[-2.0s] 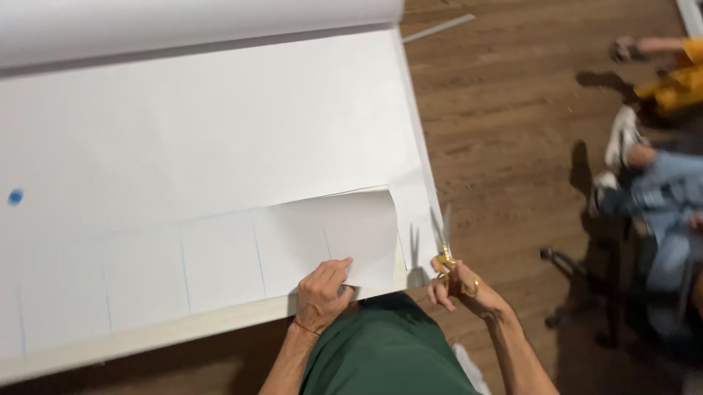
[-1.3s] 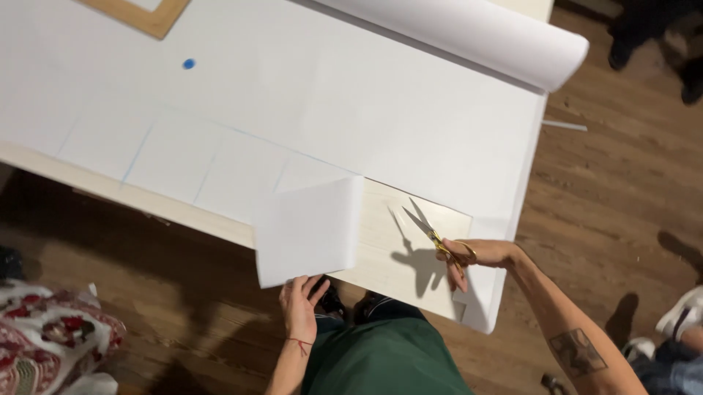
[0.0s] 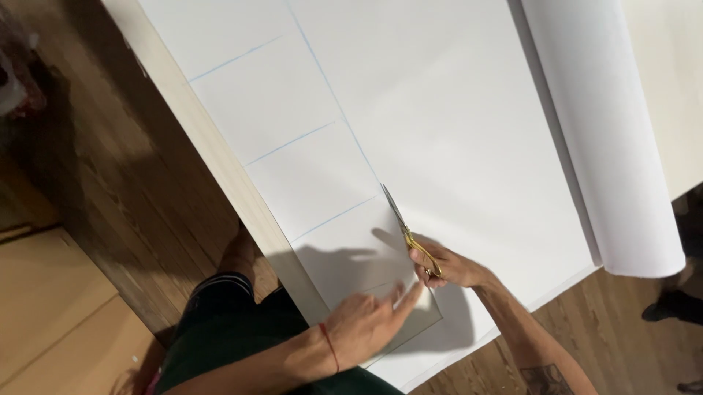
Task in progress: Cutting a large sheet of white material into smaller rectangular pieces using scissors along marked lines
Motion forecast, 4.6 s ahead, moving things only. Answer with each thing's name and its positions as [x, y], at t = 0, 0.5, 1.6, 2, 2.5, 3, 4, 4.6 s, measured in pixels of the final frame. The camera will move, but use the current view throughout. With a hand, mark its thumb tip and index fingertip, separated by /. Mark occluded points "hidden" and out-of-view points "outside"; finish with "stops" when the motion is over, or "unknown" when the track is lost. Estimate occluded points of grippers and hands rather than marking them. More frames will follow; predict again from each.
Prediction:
gold-handled scissors: [408, 236] [411, 232] [397, 213] [391, 202] [383, 188] [377, 174] [364, 145] [355, 128]
left hand: [391, 308]/[423, 277] [408, 331]/[432, 286] [400, 326]/[427, 288] stops
right hand: [413, 258]/[408, 262] [423, 254]/[408, 267] [397, 235]/[376, 212] [391, 227]/[375, 206] [383, 208]/[366, 182] [376, 195]/[359, 169] [359, 165]/[350, 153] [349, 147]/[340, 134]

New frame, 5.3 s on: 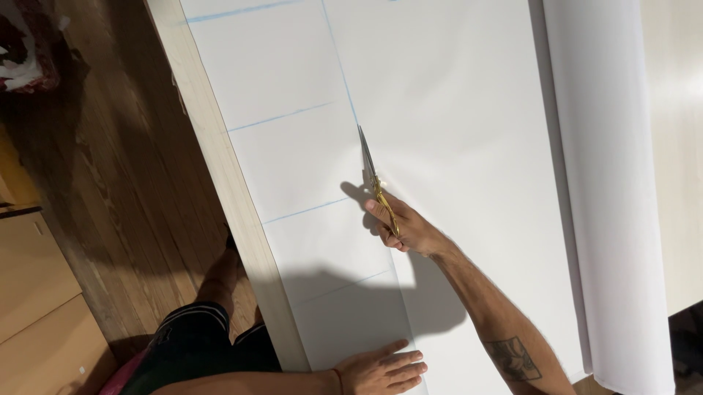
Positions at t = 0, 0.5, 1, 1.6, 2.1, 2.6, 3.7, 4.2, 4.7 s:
gold-handled scissors: [377, 184] [372, 168] [367, 151] [370, 152] [365, 142] [363, 131] [349, 90] [338, 66] [337, 60]
right hand: [367, 203]/[357, 176] [363, 185]/[353, 160] [355, 160]/[356, 182] [360, 165]/[345, 147] [356, 154]/[341, 149] [353, 141]/[346, 131] [335, 96]/[332, 89] [323, 70]/[317, 68] [331, 72]/[324, 70]

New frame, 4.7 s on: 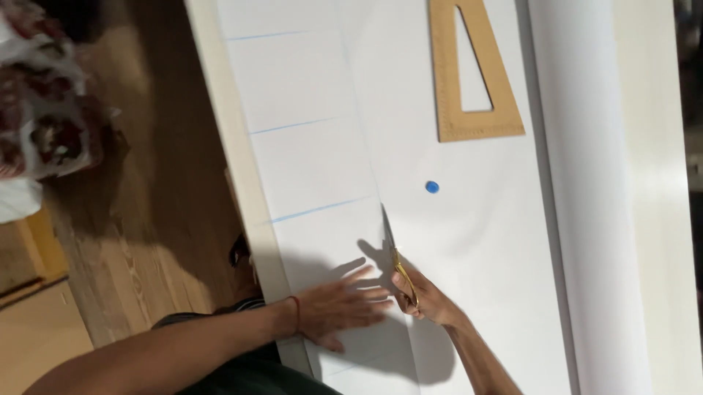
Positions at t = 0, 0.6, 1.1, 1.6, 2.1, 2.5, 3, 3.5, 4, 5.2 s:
gold-handled scissors: [395, 256] [396, 250] [397, 245] [394, 234] [391, 220] [391, 213] [388, 202] [383, 186] [380, 168] [374, 132]
left hand: [350, 355]/[386, 320] [342, 357]/[384, 319] [342, 355]/[385, 319] [342, 355]/[386, 319] [347, 359]/[386, 320] [344, 356]/[386, 320] [342, 355]/[385, 319] [344, 355]/[385, 318] [342, 357]/[383, 320] [341, 344]/[377, 332]
right hand: [395, 280]/[380, 250] [395, 280]/[375, 240] [390, 268]/[377, 230] [387, 257]/[375, 220] [383, 240]/[373, 206] [380, 231]/[369, 199] [376, 217]/[367, 187] [373, 203]/[365, 172] [368, 182]/[362, 155] [362, 141]/[345, 126]

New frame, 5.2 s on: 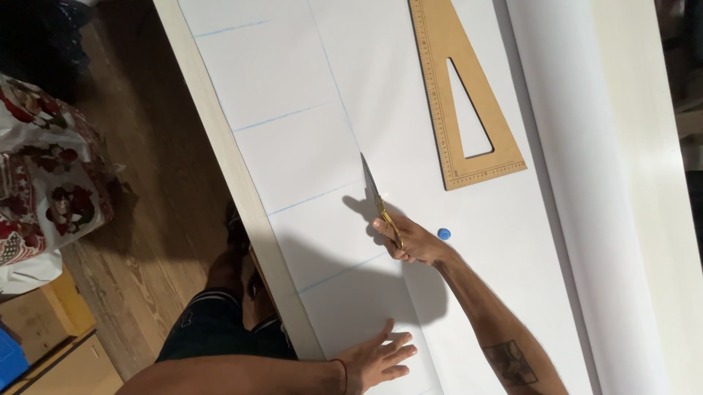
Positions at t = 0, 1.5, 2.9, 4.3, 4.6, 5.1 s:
gold-handled scissors: [381, 205] [367, 170] [358, 141] [344, 96] [340, 87] [335, 69]
left hand: [372, 387]/[404, 371] [337, 274]/[364, 241] [338, 274]/[365, 240] [342, 269]/[364, 235] stops
right hand: [372, 222]/[351, 197] [359, 188]/[340, 166] [349, 157]/[362, 174] [337, 113]/[352, 133] [332, 104]/[346, 125] [326, 87]/[344, 108]

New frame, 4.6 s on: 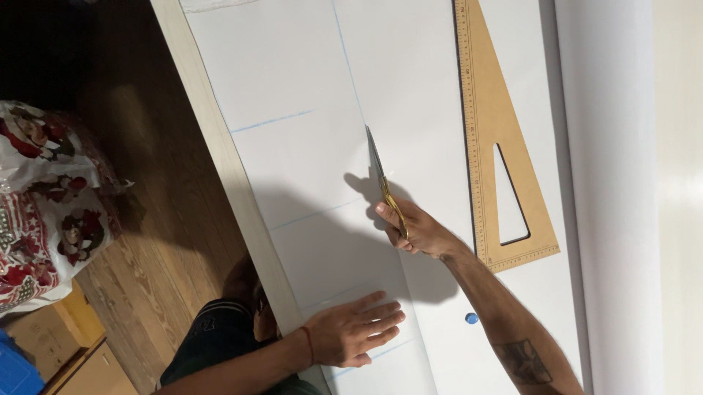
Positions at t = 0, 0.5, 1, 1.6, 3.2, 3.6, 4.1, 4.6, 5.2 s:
gold-handled scissors: [384, 184] [381, 167] [374, 147] [367, 127] [346, 50] [341, 30] [336, 1] [346, 331] [273, 350]
left hand: [372, 358]/[397, 331] [373, 358]/[397, 330] [374, 360]/[396, 331] [359, 344]/[396, 329] unknown
right hand: [376, 207]/[387, 222] [371, 191]/[387, 207] [366, 172]/[376, 188] [355, 148]/[372, 168] [334, 61]/[346, 94] [332, 41]/[343, 78] outside/[324, 44] [354, 354]/[332, 366] [231, 365]/[246, 371]

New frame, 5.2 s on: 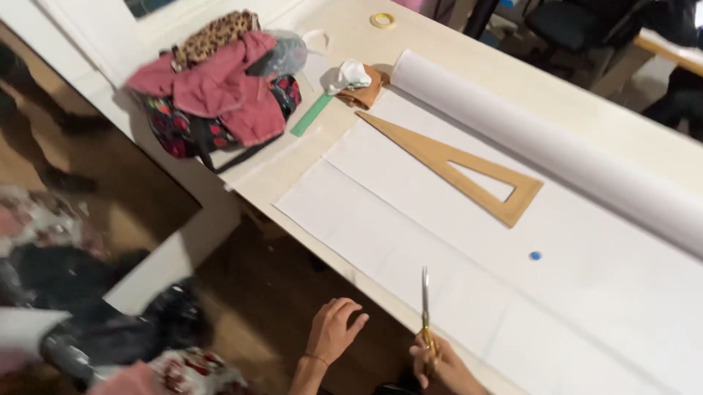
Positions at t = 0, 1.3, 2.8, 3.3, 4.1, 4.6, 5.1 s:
gold-handled scissors: [426, 326] [270, 234] [269, 223] [274, 216] [282, 201] [288, 196] [292, 190]
white fabric strip with blue marks: [461, 291] [405, 238] [388, 211] stops
left hand: [367, 315]/[361, 308] [281, 199]/[281, 198] [277, 198]/[274, 205] [275, 201]/[275, 207] [274, 205]/[272, 209] stops
right hand: [410, 350]/[422, 353] [260, 237]/[254, 258] [256, 224]/[246, 236] [262, 216]/[252, 228] [274, 197]/[262, 211] [278, 192]/[267, 207] [284, 187]/[274, 203]

